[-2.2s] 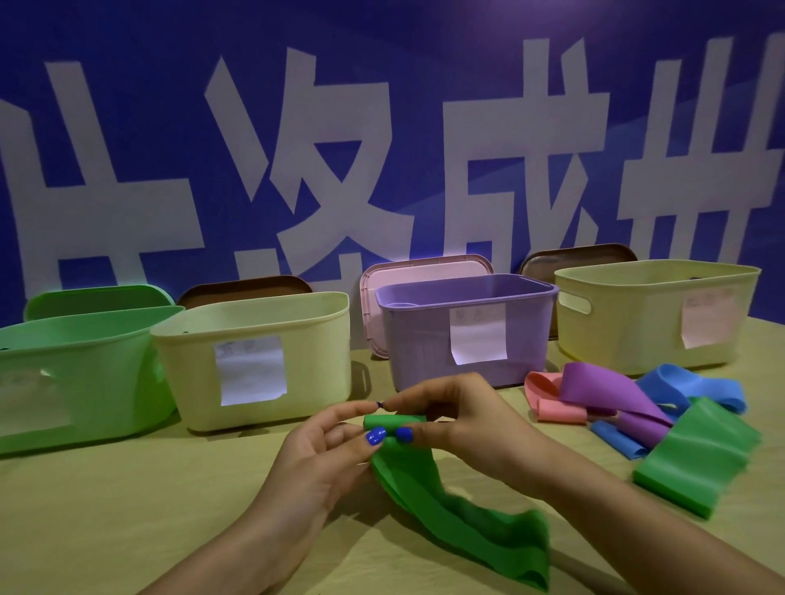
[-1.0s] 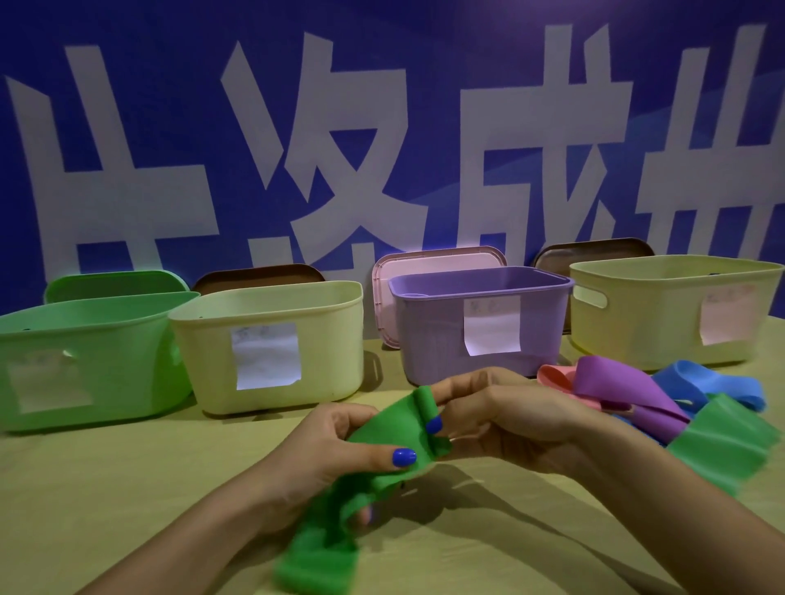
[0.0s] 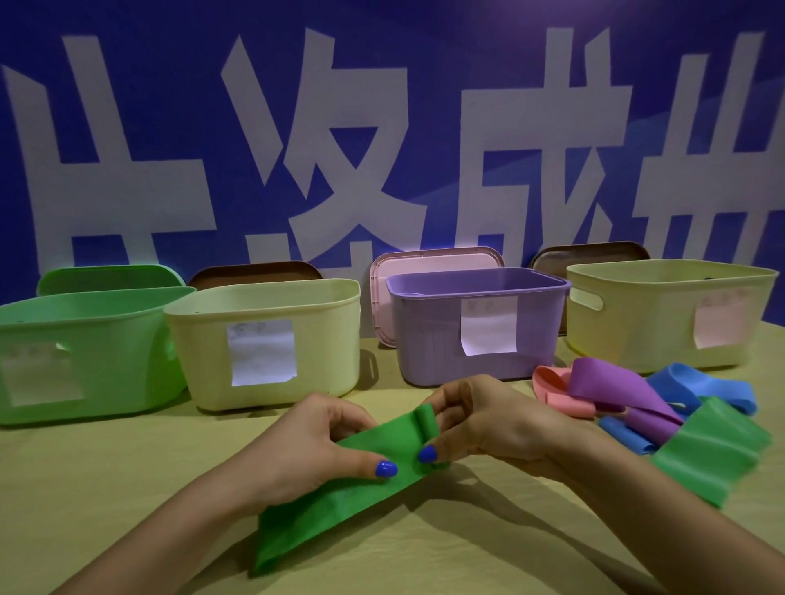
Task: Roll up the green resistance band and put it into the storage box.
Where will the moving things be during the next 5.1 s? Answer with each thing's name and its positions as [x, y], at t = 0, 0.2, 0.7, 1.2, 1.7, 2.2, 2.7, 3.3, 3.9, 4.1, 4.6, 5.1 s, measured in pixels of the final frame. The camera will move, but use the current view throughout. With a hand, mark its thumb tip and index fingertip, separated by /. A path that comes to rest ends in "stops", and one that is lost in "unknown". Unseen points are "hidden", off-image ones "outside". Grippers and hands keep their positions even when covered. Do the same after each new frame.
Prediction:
green resistance band: [350, 488] [353, 479] [362, 484] [362, 508] [365, 479] [362, 486] [363, 492] [364, 497] [366, 475] [365, 471] [390, 403] [393, 400]
left hand: [399, 470]/[398, 457] [401, 447]/[406, 444] [406, 431]/[408, 451] [429, 450]/[422, 461] [404, 425]/[413, 416] [399, 473]/[401, 449] [404, 464]/[407, 448] [380, 482]/[416, 463] [384, 419]/[366, 348] [386, 413]/[376, 365] [371, 427]/[360, 416] [358, 388]/[374, 386]
right hand: [426, 458]/[417, 427] [420, 450]/[408, 428] [403, 471]/[397, 455] [388, 490]/[408, 460] [390, 406]/[377, 420] [411, 430]/[392, 431] [402, 441]/[402, 430] [379, 465]/[400, 417] [383, 416]/[357, 394] [388, 409]/[362, 407] [425, 396]/[413, 392] [408, 417]/[423, 397]

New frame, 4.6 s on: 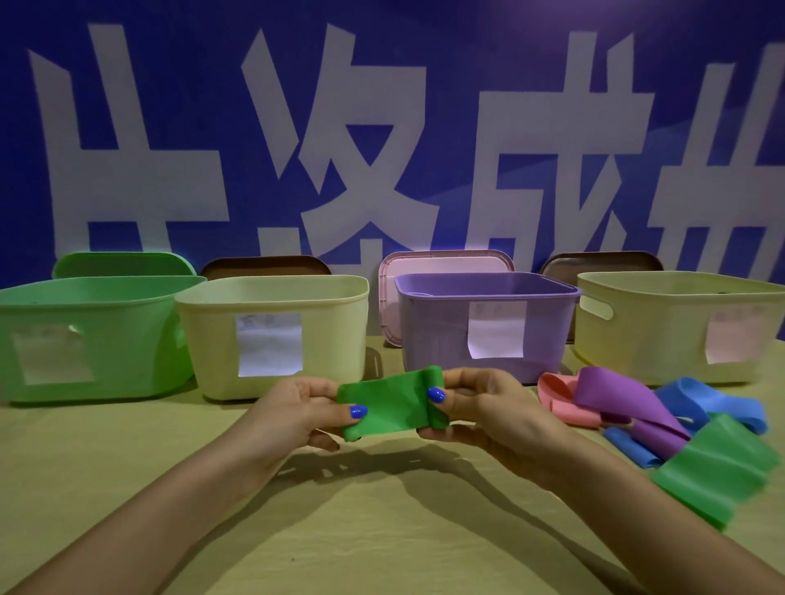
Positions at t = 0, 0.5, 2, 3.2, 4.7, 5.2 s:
green resistance band: [395, 402] [398, 399] [411, 412] [410, 413] [307, 311] [132, 252]
left hand: [375, 425]/[364, 413] [364, 385]/[380, 384] [418, 431]/[422, 432] [404, 438]/[427, 420] [315, 380]/[299, 351] unknown
right hand: [430, 397]/[418, 392] [412, 417]/[428, 398] [349, 455]/[389, 392] [391, 411]/[404, 399] [315, 303]/[309, 273] [135, 237]/[141, 228]

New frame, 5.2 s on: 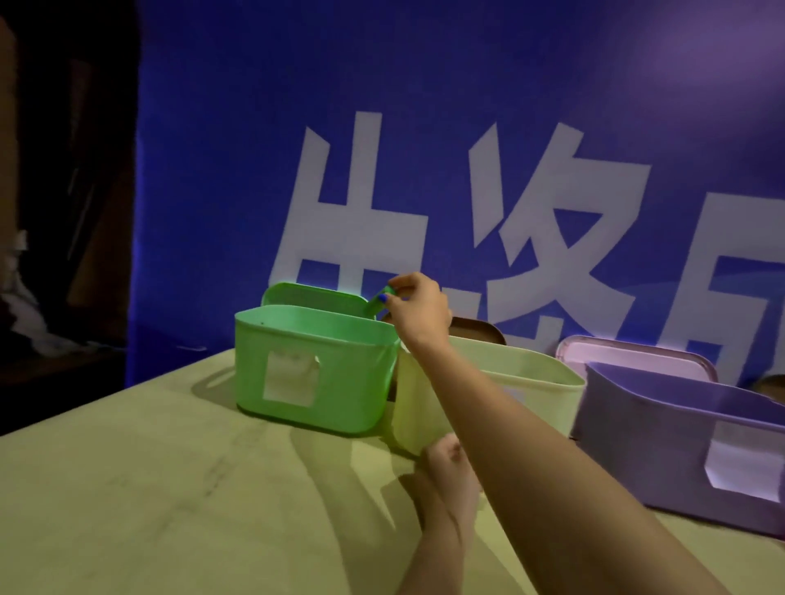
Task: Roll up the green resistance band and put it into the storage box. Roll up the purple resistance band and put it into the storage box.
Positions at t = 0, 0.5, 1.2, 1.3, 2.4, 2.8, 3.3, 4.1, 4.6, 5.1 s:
purple resistance band: outside outside outside outside [776, 547] [722, 538] [745, 530] outside outside outside
right hand: [386, 290]/[389, 282] [454, 327]/[461, 311] outside outside [784, 576]/[767, 521] outside outside outside outside outside

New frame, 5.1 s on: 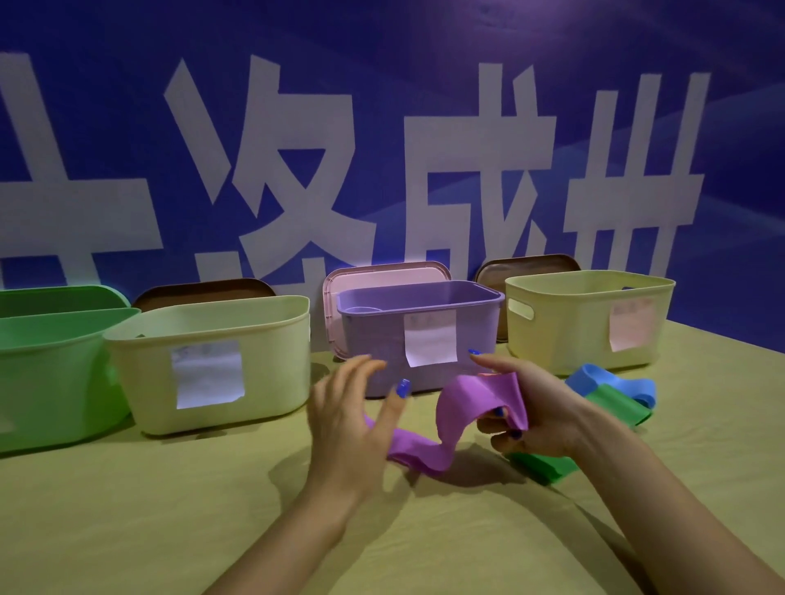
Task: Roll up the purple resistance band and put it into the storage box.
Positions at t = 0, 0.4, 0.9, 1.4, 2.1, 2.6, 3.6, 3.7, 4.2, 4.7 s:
purple resistance band: [451, 417] [419, 444] [400, 468] [403, 511] [405, 491] [405, 476] [416, 476] [414, 479] [419, 473] [422, 476]
left hand: [406, 385]/[394, 363] [439, 412]/[427, 398] [335, 349]/[346, 325] [350, 389]/[370, 386] [416, 397]/[416, 392] [411, 385]/[420, 396] [436, 402]/[436, 390] [442, 408]/[439, 396] [445, 406]/[449, 401] [442, 399]/[449, 406]
right hand: [463, 364]/[470, 397] [456, 353]/[435, 412] [413, 443]/[360, 448] [392, 463]/[411, 509] [414, 385]/[412, 393] [420, 383]/[424, 399] [419, 377]/[416, 377] [419, 380]/[414, 381] [428, 363]/[426, 381] [424, 362]/[428, 384]

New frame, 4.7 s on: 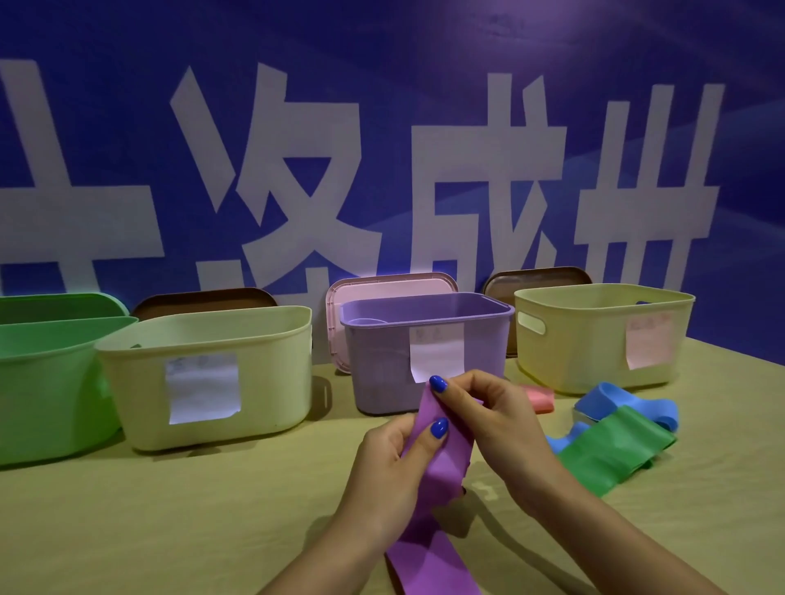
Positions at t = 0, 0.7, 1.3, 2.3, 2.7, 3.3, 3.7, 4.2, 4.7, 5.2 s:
purple resistance band: [428, 505] [421, 510] [414, 504] [417, 511] stops
left hand: [451, 420]/[458, 428] [442, 394]/[444, 433] [427, 392]/[426, 431] [420, 408]/[434, 426] [416, 403]/[433, 421] [415, 408]/[426, 431] [421, 420]/[429, 422] [426, 438]/[433, 414] [417, 438]/[424, 421] [413, 441]/[430, 422]
right hand: [431, 380]/[436, 404] [432, 388]/[427, 400] [434, 393]/[436, 417] [426, 413]/[429, 419] [428, 403]/[432, 431] [425, 417]/[422, 424] [428, 415]/[424, 419] [433, 422]/[426, 412] [431, 410]/[415, 416] [426, 424]/[418, 416]

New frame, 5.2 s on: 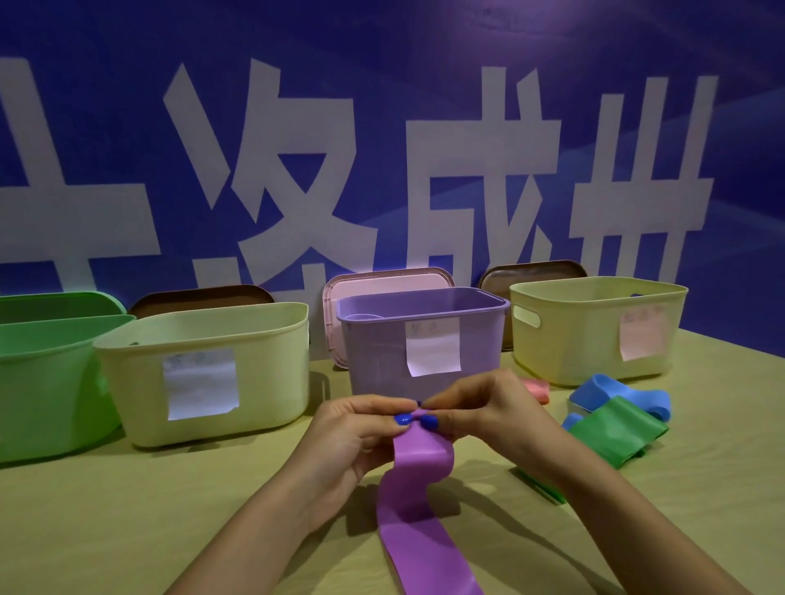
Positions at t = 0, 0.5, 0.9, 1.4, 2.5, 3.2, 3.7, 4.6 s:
purple resistance band: [408, 503] [408, 509] [409, 504] [409, 505] [410, 504] [402, 498] [414, 503] [453, 498]
left hand: [408, 433]/[424, 414] [410, 441]/[415, 419] [405, 426]/[413, 404] [410, 426]/[406, 400] [413, 431]/[417, 409] [411, 413]/[407, 376] [406, 424]/[411, 399] [422, 411]/[426, 397]
right hand: [420, 416]/[412, 408] [425, 429]/[419, 421] [423, 409]/[420, 409] [428, 416]/[414, 402] [427, 409]/[410, 405] [425, 413]/[413, 395] [416, 404]/[410, 393] [426, 398]/[413, 387]

